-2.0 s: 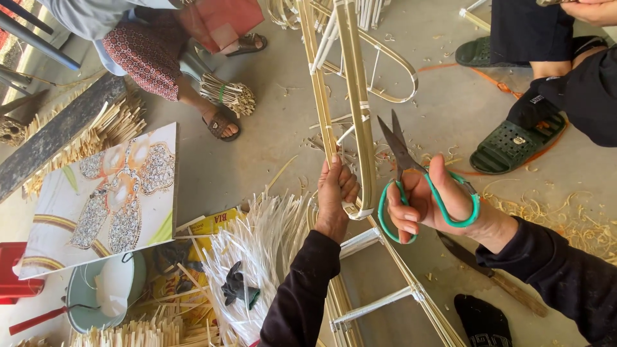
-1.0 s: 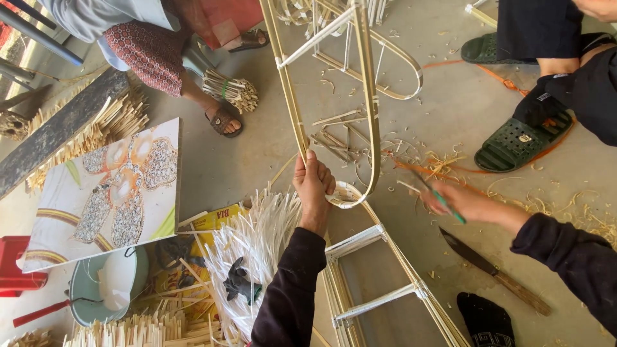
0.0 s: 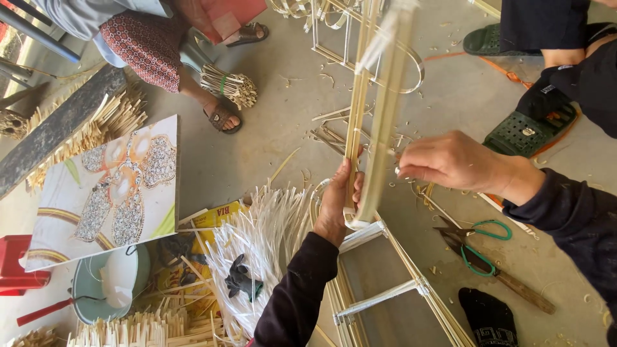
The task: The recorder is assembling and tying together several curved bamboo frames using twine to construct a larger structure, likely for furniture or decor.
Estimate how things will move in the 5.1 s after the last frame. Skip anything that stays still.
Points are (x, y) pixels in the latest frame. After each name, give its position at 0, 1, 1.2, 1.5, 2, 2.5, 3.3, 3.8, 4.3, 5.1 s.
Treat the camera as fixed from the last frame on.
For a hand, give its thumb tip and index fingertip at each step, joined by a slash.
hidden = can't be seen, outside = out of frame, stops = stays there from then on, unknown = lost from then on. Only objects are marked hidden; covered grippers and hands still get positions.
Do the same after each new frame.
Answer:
wooden-handled knife: (499, 275) (499, 275) (499, 275) (499, 275) (499, 275) (499, 275) (499, 275) (499, 275) (499, 275) (475, 246)
arched bamboo frame with white rungs: (378, 77) (378, 87) (374, 83) (369, 80) (311, 73) (313, 109) stops
double arched bamboo frame with white rungs: hidden hidden hidden hidden hidden hidden outside (567, 228) (514, 223) (440, 150)
left hand: (345, 162)/(361, 150) (362, 176)/(375, 166) (350, 167)/(364, 164) (352, 165)/(364, 161) (300, 152)/(305, 145) (305, 172)/(286, 163) unknown
right hand: (406, 166)/(406, 160) (378, 135)/(379, 146) (395, 140)/(402, 137) (391, 147)/(373, 147) (432, 182)/(448, 184) (492, 243)/(507, 238) outside outside (553, 211)/(524, 231) (478, 256)/(486, 240)

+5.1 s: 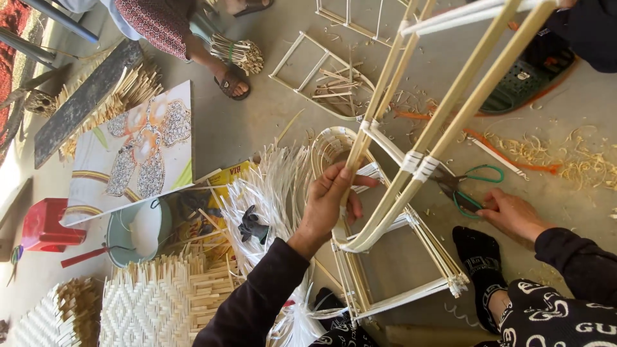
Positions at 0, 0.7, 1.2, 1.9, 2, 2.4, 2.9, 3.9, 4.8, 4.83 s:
wooden-handled knife: (477, 207) (570, 241) (503, 214) (522, 258) (517, 264) (473, 270) (522, 261) (442, 211) (426, 238) (426, 238)
double arched bamboo frame with white rungs: (434, 87) (359, 85) (388, 112) (493, 131) (482, 134) (430, 119) (506, 129) (530, 151) (525, 138) (527, 138)
left hand: (345, 169)/(360, 164) (329, 207)/(353, 198) (347, 209)/(366, 198) (389, 230)/(403, 224) (387, 227)/(400, 221) (379, 222)/(396, 217) (387, 248)/(399, 247) (381, 235)/(396, 236) (392, 224)/(409, 224) (393, 224)/(410, 225)
right hand: (480, 215)/(488, 201) (567, 253)/(571, 245) (493, 213)/(458, 185) (441, 200)/(425, 196) (437, 212)/(417, 196) (418, 239)/(389, 205) (470, 212)/(457, 213) (450, 223)/(425, 195) (424, 233)/(398, 207) (424, 235)/(396, 206)

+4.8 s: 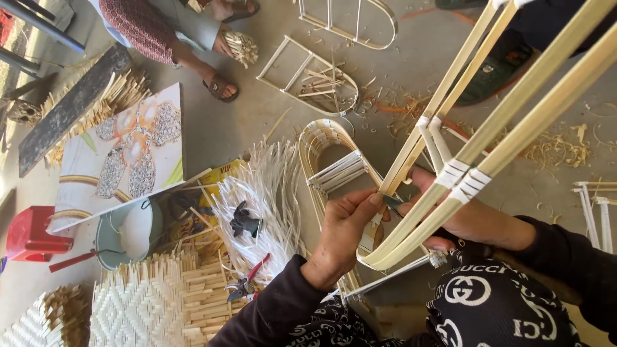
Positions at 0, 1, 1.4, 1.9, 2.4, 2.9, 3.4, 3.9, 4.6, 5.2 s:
wooden-handled knife: (410, 212) (407, 203) (417, 212) (438, 191) (446, 200) (426, 186) (475, 138) (512, 228) stops
double arched bamboo frame with white rungs: (492, 111) (502, 119) (520, 138) (510, 144) (475, 109) (434, 69) (338, 70) (391, 80) (334, 169) (350, 201)
left hand: (377, 199)/(394, 201) (382, 204)/(397, 202) (381, 218)/(396, 215) (376, 228)/(388, 229) (375, 215)/(389, 217) (372, 220)/(381, 214) (369, 221)/(378, 218) (319, 226)/(324, 214) (270, 196)/(244, 156) (269, 176)/(255, 147)
right hand: (406, 207)/(380, 184) (414, 208)/(421, 220) (422, 215)/(415, 218) (434, 207)/(423, 199) (434, 212)/(433, 204) (420, 201)/(396, 168) (465, 148)/(478, 115) (491, 103)/(521, 51) (378, 124)/(362, 106) (413, 237)/(400, 213)

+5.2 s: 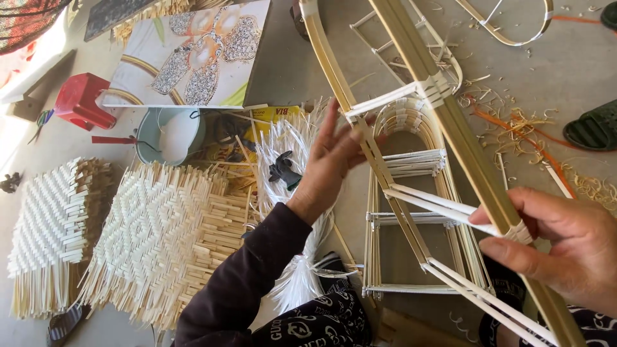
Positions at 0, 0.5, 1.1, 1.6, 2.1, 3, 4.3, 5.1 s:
double arched bamboo frame with white rungs: (439, 193) (444, 172) (423, 195) (409, 212) (408, 209) (415, 211) (417, 217) (423, 214)
left hand: (354, 135)/(348, 98) (331, 142)/(318, 118) (397, 191)/(373, 136) (359, 195)/(357, 172) (359, 193)/(360, 167) (376, 126)/(353, 98) (421, 126)/(421, 113) (419, 125)/(423, 123)
right hand: (492, 255)/(481, 225) (522, 168)/(497, 171) (481, 171)/(458, 149) (443, 173)/(447, 152) (442, 175)/(448, 153) (451, 131)/(456, 88) (400, 81)/(400, 104) (404, 88)/(400, 105)

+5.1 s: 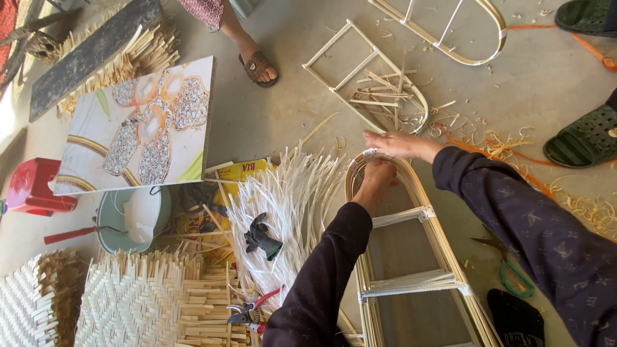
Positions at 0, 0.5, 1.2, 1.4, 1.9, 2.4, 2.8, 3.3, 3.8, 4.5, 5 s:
double arched bamboo frame with white rungs: (413, 281) (397, 262) stops
double arched bamboo frame with white rungs: hidden outside outside outside outside (558, 279) (432, 138) (403, 191) (476, 177) (514, 203) (408, 247)
left hand: (392, 167)/(396, 163) (328, 186)/(318, 161) (307, 213)/(308, 189) (296, 212)/(297, 187) (305, 208)/(304, 182) (334, 251)/(337, 227) (377, 235)/(382, 217) (377, 247)/(382, 223) (368, 257)/(373, 241) (374, 309)/(332, 250) (358, 239)/(365, 209)
right hand: (367, 136)/(369, 146) outside outside outside outside (535, 302)/(510, 296) (561, 264)/(518, 268) (503, 323)/(459, 269) (549, 297)/(509, 233) (555, 243)/(532, 198) outside

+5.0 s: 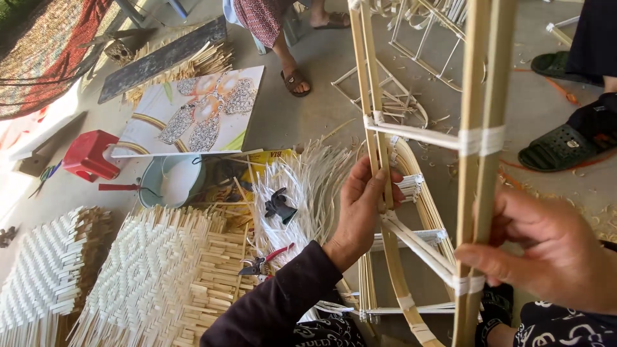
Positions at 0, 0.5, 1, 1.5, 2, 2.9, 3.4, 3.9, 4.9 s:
double arched bamboo frame with white rungs: (424, 137) (362, 172) (282, 183) (268, 188) (219, 182) (255, 200) (287, 196) (313, 185) (322, 190)
crumpled black sandpaper: (280, 206) (280, 206) (280, 206) (280, 206) (280, 206) (299, 171) (297, 169) (300, 175) (304, 203)
left hand: (381, 172)/(387, 155) (383, 202)/(392, 197) (306, 229)/(311, 237) (299, 236)/(305, 235) (278, 193)/(284, 185) (262, 239)/(275, 239) (284, 244)/(296, 238) (286, 234)/(298, 237) (289, 235)/(301, 245)
right hand: (470, 254)/(465, 236) (545, 149)/(521, 149) outside (605, 295)/(598, 291) (419, 180)/(409, 176) (300, 169)/(295, 161) (286, 169)/(285, 160) (297, 173)/(295, 166) (302, 193)/(308, 191)

